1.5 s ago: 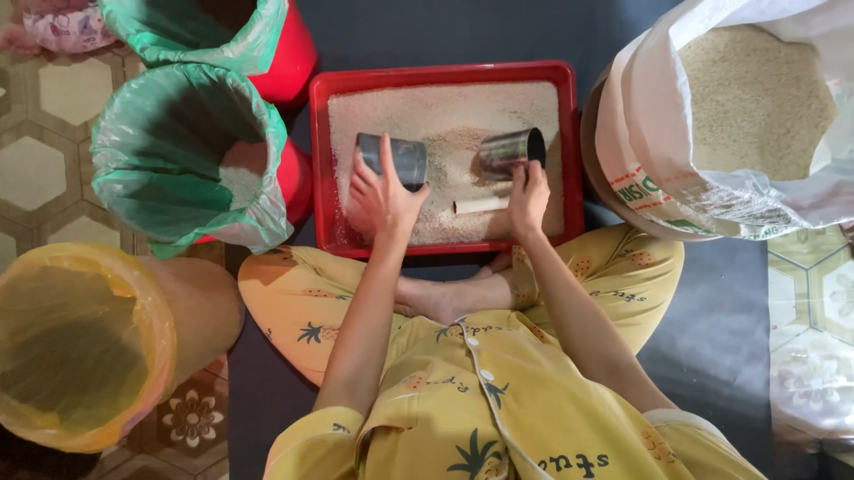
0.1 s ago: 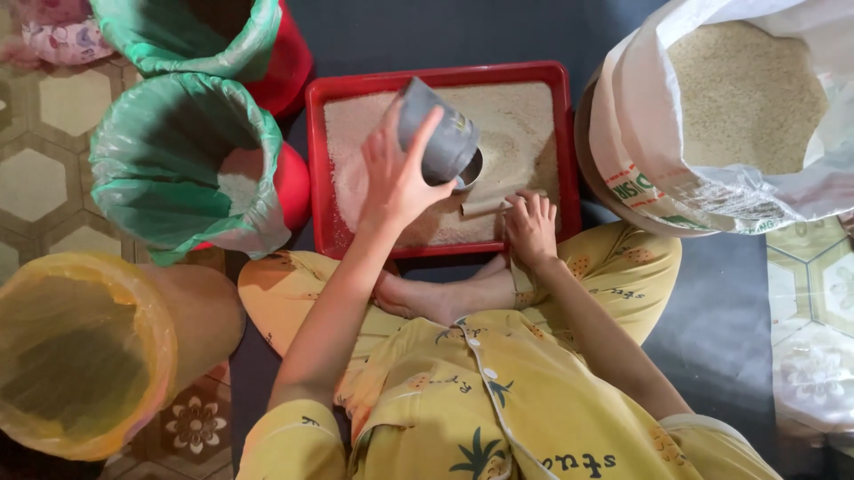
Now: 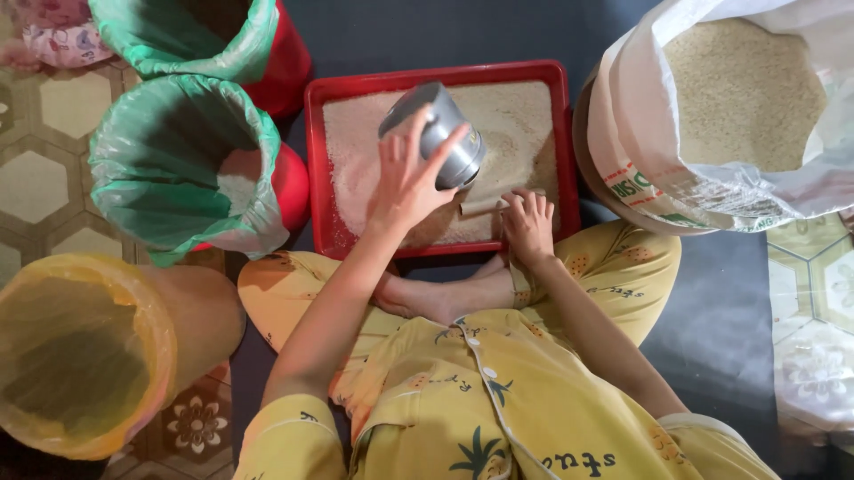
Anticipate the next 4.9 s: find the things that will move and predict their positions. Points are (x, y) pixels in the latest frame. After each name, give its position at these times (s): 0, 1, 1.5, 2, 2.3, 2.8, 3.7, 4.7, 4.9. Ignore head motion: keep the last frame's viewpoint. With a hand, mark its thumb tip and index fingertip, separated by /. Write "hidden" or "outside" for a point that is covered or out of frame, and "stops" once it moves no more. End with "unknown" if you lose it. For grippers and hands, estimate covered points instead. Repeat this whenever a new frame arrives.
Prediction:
wide steel cup: (432, 135) (359, 194) (349, 206) (349, 206) (349, 206) (349, 206) (349, 206) (426, 169) (424, 173)
narrow metal measuring can: (471, 171) (471, 171) (471, 171) (413, 179) (190, 256) (134, 184) (431, 186) (498, 162) (498, 160)
short white tube: (487, 204) (438, 151) (466, 202) (486, 211) stops
left hand: (455, 185)/(468, 124) (398, 206)/(346, 183) (448, 192)/(408, 159) (451, 197)/(394, 146) (279, 258)/(170, 216) (189, 199)/(152, 129) (456, 217)/(426, 147) (449, 174)/(395, 152) (441, 178)/(384, 154)
right hand: (503, 217)/(503, 196) (445, 157)/(437, 141) (483, 207)/(468, 191) (504, 222)/(504, 196) (507, 217)/(508, 194) (510, 217)/(515, 191) (439, 221)/(452, 210) (498, 179)/(507, 186) (500, 176)/(506, 181)

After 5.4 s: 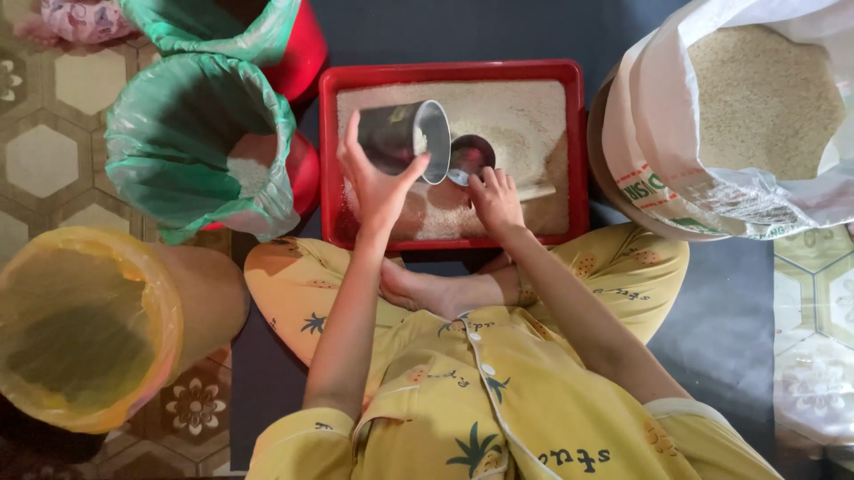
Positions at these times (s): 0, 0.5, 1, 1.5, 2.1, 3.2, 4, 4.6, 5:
wide steel cup: (402, 139) (441, 98) (384, 156) (387, 186) (377, 198) (377, 198) (377, 198) (381, 178) (423, 156)
narrow metal measuring can: (470, 160) (469, 165) (469, 165) (469, 165) (477, 170) (156, 162) (399, 152) (501, 144) (514, 157)
short white tube: (528, 193) (528, 193) (511, 207) (452, 156) (489, 202) stops
left hand: (432, 152)/(358, 109) (463, 159)/(474, 88) (418, 179)/(370, 133) (411, 179)/(380, 156) (489, 204)/(465, 140) (190, 188)/(139, 126) (420, 178)/(388, 97) (421, 198)/(364, 156) (458, 180)/(409, 130)
right hand: (468, 187)/(474, 186) (513, 208)/(511, 177) (521, 202)/(517, 195) (468, 156)/(462, 146) (519, 204)/(507, 185) (531, 212)/(531, 190) (477, 192)/(485, 155) (493, 159)/(503, 167) (517, 166)/(520, 172)

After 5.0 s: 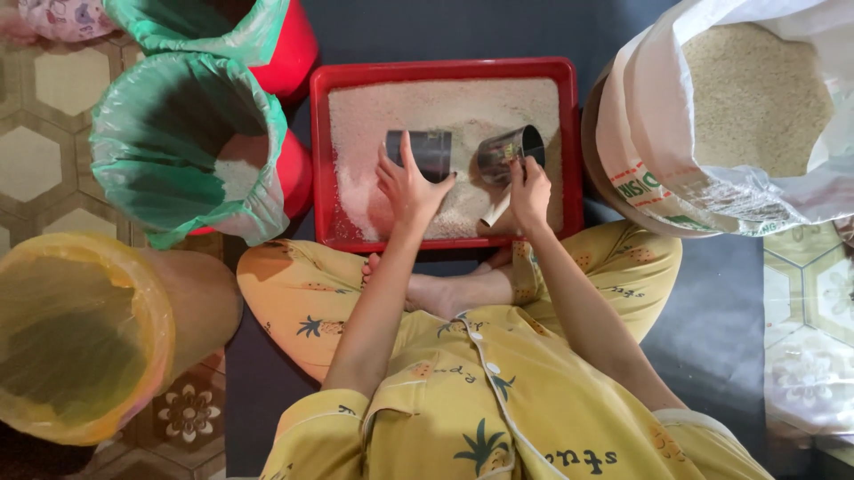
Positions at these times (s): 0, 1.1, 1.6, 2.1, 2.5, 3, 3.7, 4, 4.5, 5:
wide steel cup: (419, 155) (396, 129) (461, 126) (375, 161) (378, 174) (373, 183) stops
narrow metal measuring can: (510, 155) (469, 161) (469, 161) (468, 162) (468, 162) (473, 159) (351, 166) (184, 234) (168, 163) (153, 168)
short white tube: (498, 208) (498, 208) (498, 208) (516, 182) (486, 128) (506, 188) (467, 204) stops
left hand: (455, 178)/(405, 129) (430, 155)/(360, 100) (464, 176)/(511, 138) (413, 184)/(366, 138) (416, 184)/(374, 150) (486, 173)/(464, 128) (386, 181)/(308, 149) (168, 218)/(120, 203) (231, 162)/(147, 132) (193, 161)/(152, 124)
right hand: (513, 164)/(517, 170) (461, 195)/(471, 174) (507, 184)/(531, 180) (503, 176)/(518, 177) (486, 153)/(487, 131) (484, 209)/(476, 189) (495, 227)/(497, 208) stops

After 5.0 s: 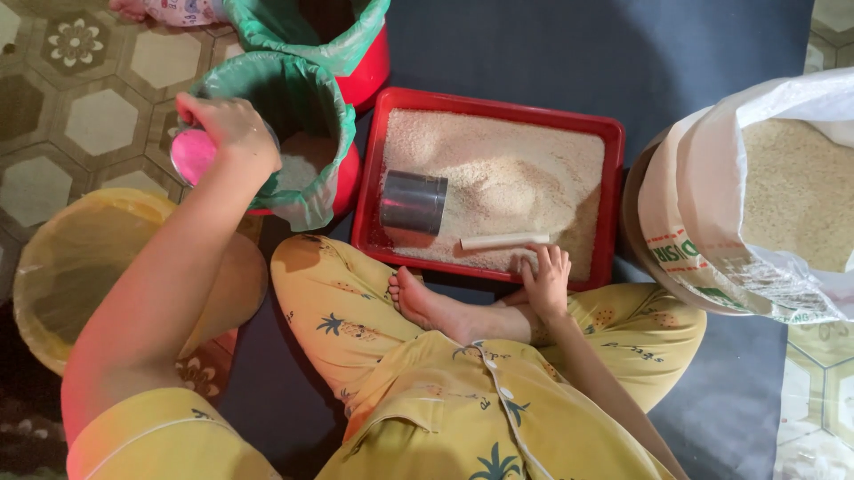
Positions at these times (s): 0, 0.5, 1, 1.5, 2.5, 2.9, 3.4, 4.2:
wide steel cup: (414, 203) (414, 203) (417, 192) (476, 187) (496, 157) (500, 153) (420, 191) (412, 202)
narrow metal measuring can: (220, 153) (479, 221) (559, 193) (533, 201) (518, 194) stops
left hand: (255, 154)/(227, 114) (502, 240)/(486, 176) (451, 205)/(414, 170) (487, 196)/(452, 165) (505, 199)/(516, 145) (506, 199)/(534, 178) (440, 206)/(422, 175) (497, 199)/(481, 166)
right hand: (520, 263)/(525, 249) (470, 254)/(481, 244) (547, 208)/(553, 206) (539, 207)/(534, 220) (505, 249)/(510, 226) (512, 250)/(510, 230) (520, 243)/(518, 229) (514, 251)/(515, 233)

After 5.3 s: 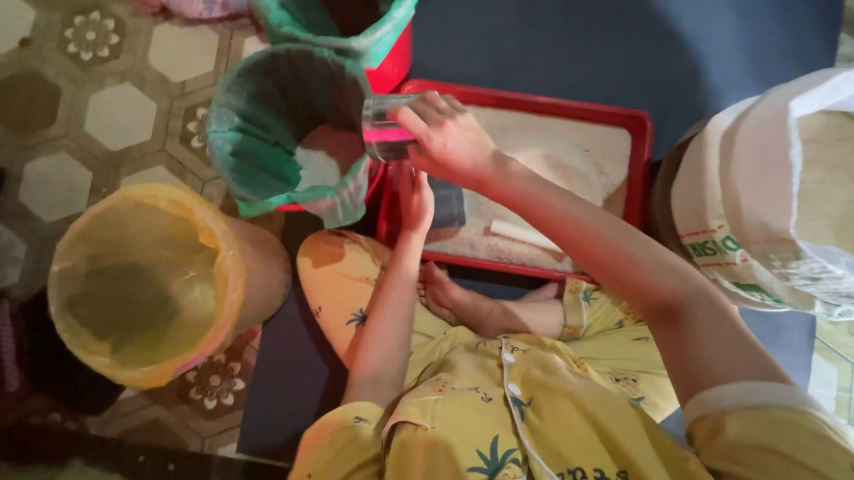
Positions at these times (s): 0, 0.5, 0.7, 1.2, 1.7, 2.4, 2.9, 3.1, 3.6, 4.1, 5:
narrow metal measuring can: (398, 128) (407, 133) (416, 140) (364, 89) (434, 82) (602, 225) (606, 240) (608, 142) stops
red plastic tray of rice: (518, 183) (518, 183) (518, 183) (518, 183) (518, 183) (518, 183) (518, 183) (518, 183) (519, 159) (513, 136) (510, 123)
left hand: (422, 167)/(421, 153) (421, 177)/(404, 160) (425, 184)/(413, 163) (420, 177)/(413, 158) (390, 195)/(384, 180) (391, 160)/(387, 137) (409, 170)/(414, 158) (387, 165)/(381, 148) (399, 158)/(384, 158) (379, 188)/(367, 170) (406, 200)/(388, 187)
right hand: (419, 141)/(397, 117) (416, 170)/(407, 104) (423, 175)/(428, 106) (376, 82)/(325, 63) (441, 110)/(392, 65) (571, 242)/(630, 220) (570, 264)/(620, 254) (560, 285)/(598, 269) (544, 270)/(551, 256) (552, 230)/(561, 218) (557, 216)/(567, 202)

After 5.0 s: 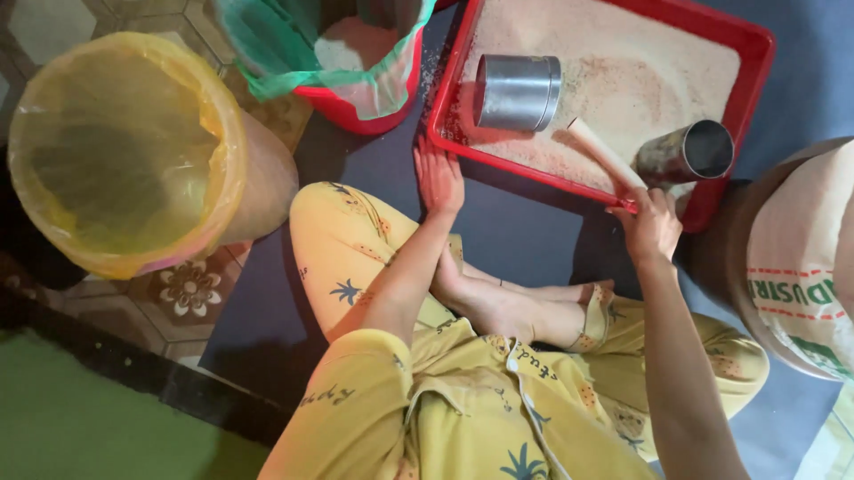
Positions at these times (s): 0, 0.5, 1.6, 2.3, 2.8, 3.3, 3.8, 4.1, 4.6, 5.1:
red plastic tray of rice: (598, 96) (602, 95) (607, 83) (598, 86) (612, 35) (651, 11) stops
left hand: (454, 153)/(439, 133) (428, 147)/(401, 131) (353, 159)/(316, 171) (434, 101)/(431, 72) (411, 95)/(402, 63) (460, 72)/(455, 40) (467, 47)/(473, 15) (480, 122)/(488, 103) (417, 36)/(382, 13) (451, 129)/(445, 95)
right hand: (611, 213)/(629, 200) (612, 210)/(630, 198) (609, 211)/(632, 198) (528, 186)/(530, 163) (551, 136)/(551, 124) (595, 136)/(596, 120) (587, 148)/(589, 127) (586, 139)/(589, 124) (586, 137)/(590, 124) (588, 122)/(591, 111)

